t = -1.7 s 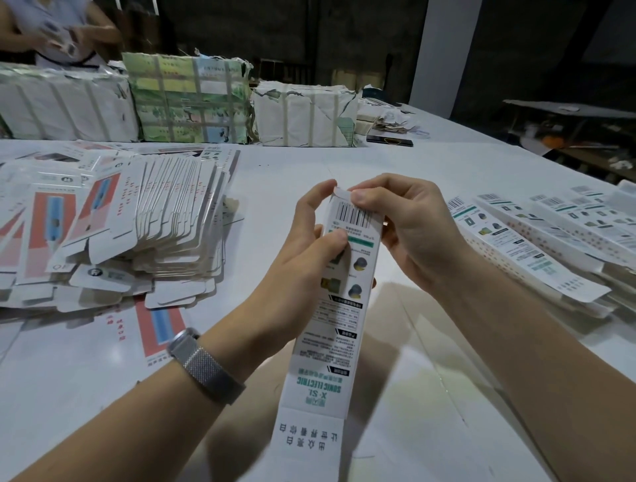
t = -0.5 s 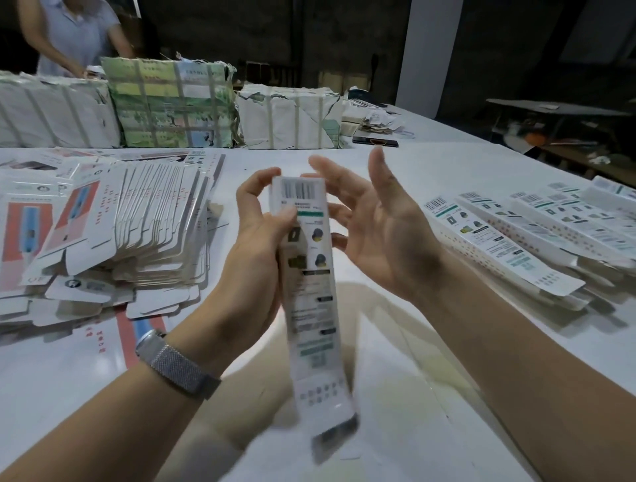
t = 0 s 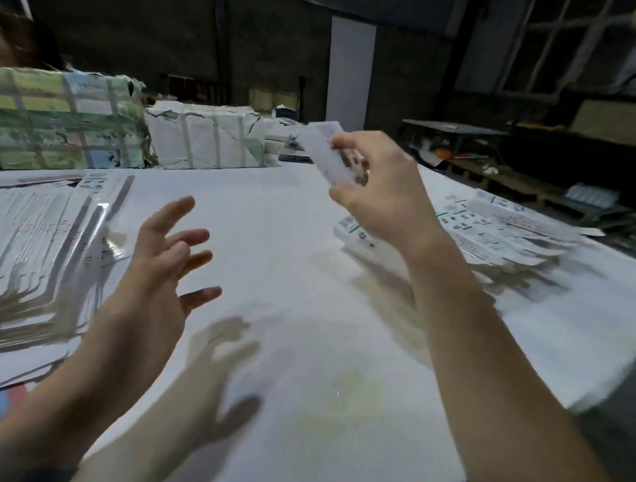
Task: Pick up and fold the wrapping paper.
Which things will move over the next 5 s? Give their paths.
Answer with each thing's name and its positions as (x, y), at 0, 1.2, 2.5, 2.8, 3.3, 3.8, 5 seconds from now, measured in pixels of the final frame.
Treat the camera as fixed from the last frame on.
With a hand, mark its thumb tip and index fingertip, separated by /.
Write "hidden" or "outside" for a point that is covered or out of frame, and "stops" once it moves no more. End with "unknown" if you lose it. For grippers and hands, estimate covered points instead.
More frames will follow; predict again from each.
white printed toothbrush carton: (343, 174) (385, 269) stops
white printed toothbrush carton: hidden outside (159, 329) (187, 343) (197, 362) (192, 360) (189, 380)
left hand: (175, 248)/(190, 199) (53, 274)/(71, 221) (171, 231)/(239, 257) (209, 243)/(267, 274) (226, 259)/(219, 207) (204, 260)/(203, 220) (239, 289)/(215, 203)
right hand: (336, 187)/(330, 137) (204, 284)/(188, 286) (224, 228)/(213, 208) (237, 205)/(260, 232) (243, 207)/(263, 233) (221, 218)/(207, 228) (236, 222)/(235, 233)

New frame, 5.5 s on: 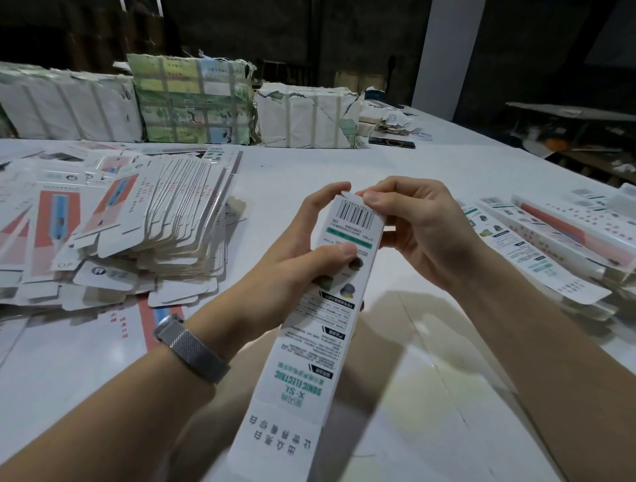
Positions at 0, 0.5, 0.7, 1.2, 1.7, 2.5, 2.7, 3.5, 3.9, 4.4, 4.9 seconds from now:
white printed toothbrush carton: (320, 328) (323, 336) (325, 327) (320, 315) (337, 276) (595, 221) (535, 225) stops
white printed toothbrush carton: hidden hidden hidden hidden hidden hidden hidden (162, 180) (335, 211) (303, 229) (309, 268)
left hand: (351, 253)/(353, 187) (360, 269)/(357, 191) (351, 253)/(342, 196) (339, 240)/(328, 191) (300, 185)/(287, 163) (321, 215)/(342, 205) (295, 222)/(311, 209) (193, 189)/(220, 147) (317, 263)/(340, 199) (302, 267)/(329, 200) (296, 184)/(346, 188)
right hand: (362, 196)/(367, 214) (360, 205)/(378, 223) (357, 192)/(351, 213) (361, 184)/(329, 195) (306, 251)/(317, 168) (517, 193)/(504, 175) (415, 192)/(407, 181) (333, 215)/(317, 216) (365, 168)/(382, 127) (309, 189)/(310, 132) (327, 188)/(343, 186)

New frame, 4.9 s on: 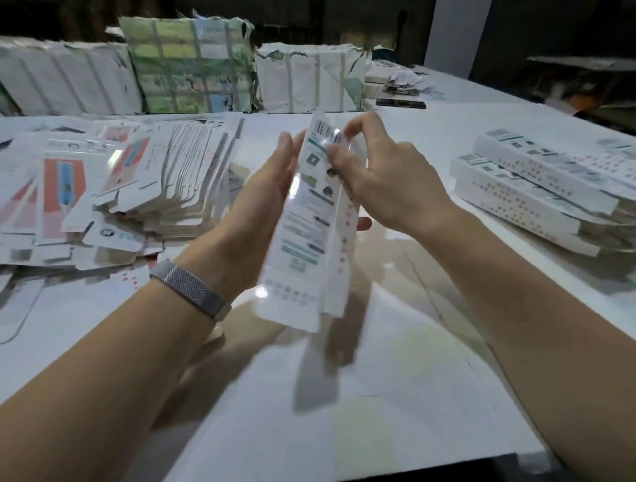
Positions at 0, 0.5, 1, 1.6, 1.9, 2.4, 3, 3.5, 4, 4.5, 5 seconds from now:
white printed toothbrush carton: (313, 224) (320, 231) (325, 241) (325, 254) (326, 257) (328, 278) (320, 277) (311, 259) (329, 148) outside (591, 151)
left hand: (296, 133)/(348, 136) (333, 164)/(364, 176) (343, 177)/(333, 147) (324, 186)/(318, 150) (327, 161)/(306, 126) (345, 173)/(335, 129) (335, 164)/(346, 151) (315, 153)/(324, 147) (288, 115)/(297, 92) (294, 141)/(322, 129) (285, 164)/(301, 159)
right hand: (329, 138)/(346, 138) (346, 134)/(377, 162) (354, 140)/(383, 145) (336, 148)/(321, 154) (348, 157)/(352, 128) (349, 159)/(348, 165) (362, 140)/(347, 164) (357, 128)/(321, 145) (326, 192)/(322, 130) (526, 156)/(516, 142) (352, 177)/(346, 174)

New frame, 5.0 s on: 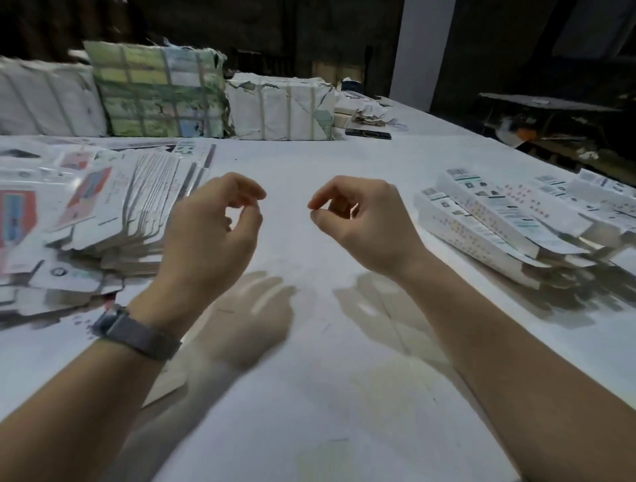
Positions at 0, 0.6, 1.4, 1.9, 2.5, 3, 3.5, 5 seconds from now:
white printed toothbrush carton: hidden (79, 190) (286, 264) (257, 268) (282, 287) (279, 311) (282, 300) (300, 322)
left hand: (252, 204)/(268, 198) (166, 221)/(185, 177) (304, 262)/(317, 203) (263, 184)/(311, 199) (302, 212)/(323, 220) (300, 224)/(303, 162) (278, 217)/(286, 168) (332, 241)/(311, 170)
right hand: (318, 215)/(313, 213) (285, 250)/(278, 254) (318, 189)/(321, 146) (303, 202)/(303, 176) (331, 178)/(354, 207) (323, 175)/(347, 199) (314, 188)/(297, 183) (331, 191)/(329, 198)

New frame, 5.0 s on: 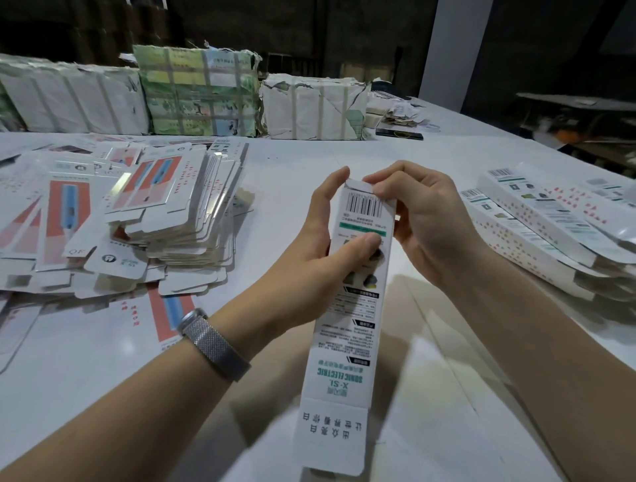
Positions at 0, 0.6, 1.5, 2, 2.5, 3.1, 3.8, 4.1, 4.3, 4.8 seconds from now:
white printed toothbrush carton: (350, 318) (332, 301) (382, 188) (602, 215) (572, 218) stops
white printed toothbrush carton: hidden hidden hidden hidden hidden (201, 178) (332, 233) (311, 257) (315, 264) (338, 288)
left hand: (374, 239)/(355, 166) (348, 217)/(337, 174) (320, 179)/(288, 125) (323, 197)/(334, 179) (306, 213)/(317, 199) (227, 203)/(245, 178) (333, 250)/(343, 187) (314, 174)/(351, 194) (314, 169)/(364, 173) (352, 204)/(357, 194)
right hand: (372, 189)/(371, 195) (372, 171)/(341, 175) (344, 218)/(352, 143) (517, 195)/(512, 185) (397, 174)/(393, 172) (333, 218)/(327, 220) (370, 180)/(386, 134) (342, 204)/(340, 158) (349, 185)/(345, 172) (376, 171)/(402, 196)

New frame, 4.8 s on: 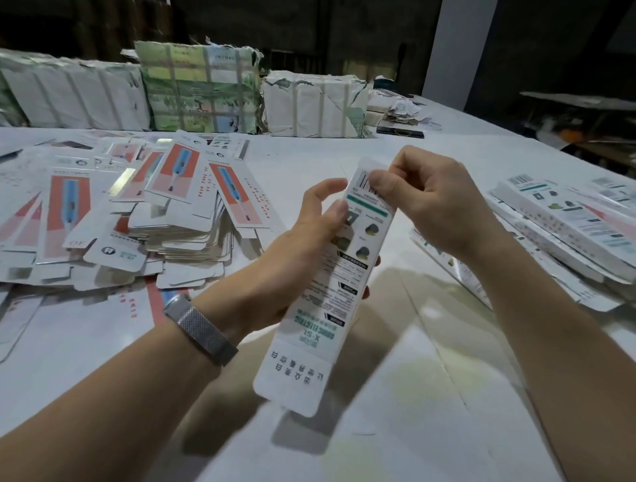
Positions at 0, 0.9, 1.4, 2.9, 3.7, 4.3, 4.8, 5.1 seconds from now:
white printed toothbrush carton: (333, 283) (322, 291) (322, 300) (312, 317) (312, 316) (349, 235) (540, 238) (562, 241)
left hand: (347, 200)/(353, 191) (321, 216)/(322, 174) (338, 210)/(320, 150) (336, 206)/(352, 172) (336, 204)/(346, 181) (305, 170)/(293, 116) (326, 186)/(343, 159) (317, 209)/(321, 203)
right hand: (371, 168)/(398, 193) (353, 174)/(334, 178) (365, 175)/(357, 176) (366, 173)/(369, 200) (370, 176)/(352, 192) (314, 227)/(322, 153) (498, 212)/(486, 192) (400, 176)/(396, 162)

